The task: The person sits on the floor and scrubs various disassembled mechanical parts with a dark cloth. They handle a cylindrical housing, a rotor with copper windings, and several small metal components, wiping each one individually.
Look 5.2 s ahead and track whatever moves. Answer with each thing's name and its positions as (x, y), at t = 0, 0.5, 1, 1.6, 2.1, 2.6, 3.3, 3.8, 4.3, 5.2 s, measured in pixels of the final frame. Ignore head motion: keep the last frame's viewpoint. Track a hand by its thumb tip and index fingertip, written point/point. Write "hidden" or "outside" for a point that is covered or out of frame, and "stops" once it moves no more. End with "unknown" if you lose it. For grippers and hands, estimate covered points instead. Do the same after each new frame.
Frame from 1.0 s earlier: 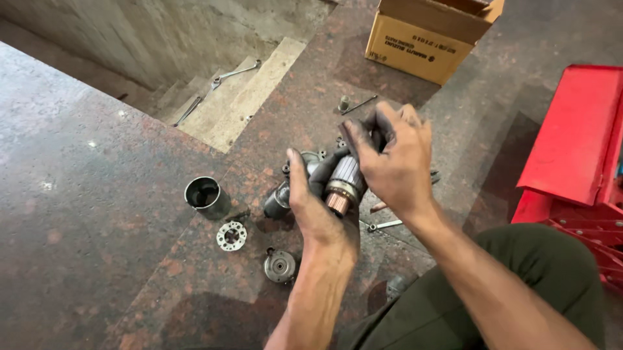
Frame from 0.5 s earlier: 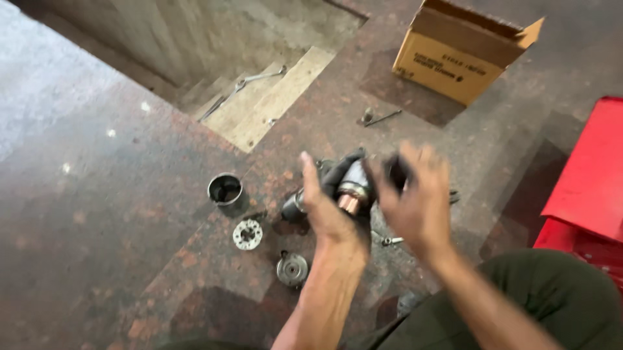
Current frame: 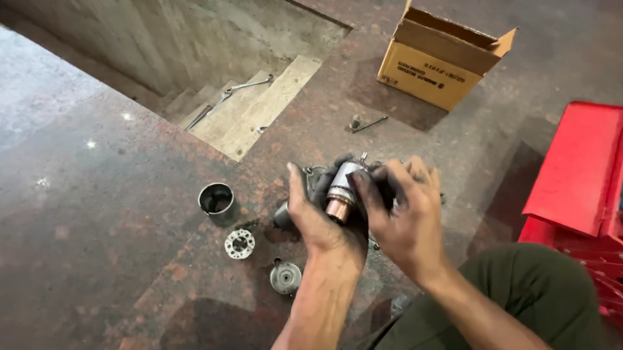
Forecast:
metal rotor with copper commutator: (345, 191) (339, 193) (358, 191) (354, 191) (340, 187) (335, 183) (338, 190) (345, 185) (345, 179) (337, 188)
dark abrasive cloth piece: (358, 197) (356, 188) (379, 176) (359, 151) (358, 180) (348, 193) (348, 154) (352, 156) (395, 144) (356, 165)
left hand: (290, 165)/(347, 155) (286, 171)/(341, 162) (306, 158)/(355, 148) (290, 158)/(355, 151) (284, 168)/(340, 152) (272, 165)/(330, 149) (266, 170)/(330, 154) (277, 162)/(344, 149) (287, 149)/(340, 140) (273, 166)/(336, 152)
right hand: (361, 166)/(379, 167) (354, 169)/(370, 163) (386, 144)/(390, 153) (360, 138)/(379, 139) (358, 152)/(378, 153) (351, 159)/(370, 160) (352, 143)/(373, 144) (351, 139)/(374, 147) (393, 102)/(405, 122) (354, 147)/(374, 145)

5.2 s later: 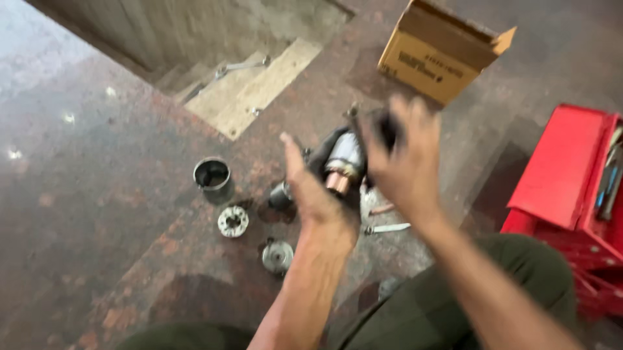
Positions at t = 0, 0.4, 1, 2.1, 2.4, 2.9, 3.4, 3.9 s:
metal rotor with copper commutator: (343, 163) (333, 158) (336, 163) (348, 159) (348, 157) (334, 151) (347, 164) (348, 155)
dark abrasive cloth piece: (362, 141) (353, 172) (354, 164) (382, 183) (385, 187) (388, 178) (362, 123) (364, 146)
left hand: (282, 138)/(343, 129) (274, 138)/(334, 126) (277, 138)/(342, 125) (269, 134)/(352, 125) (272, 131)/(356, 123) (255, 135)/(332, 119) (277, 142)/(342, 129) (290, 134)/(344, 120)
right hand: (361, 123)/(381, 123) (358, 132)/(375, 134) (355, 126)/(370, 127) (390, 176)/(400, 160) (362, 171)/(368, 157) (395, 168)/(407, 162) (362, 111)/(382, 116) (366, 112)/(375, 121)

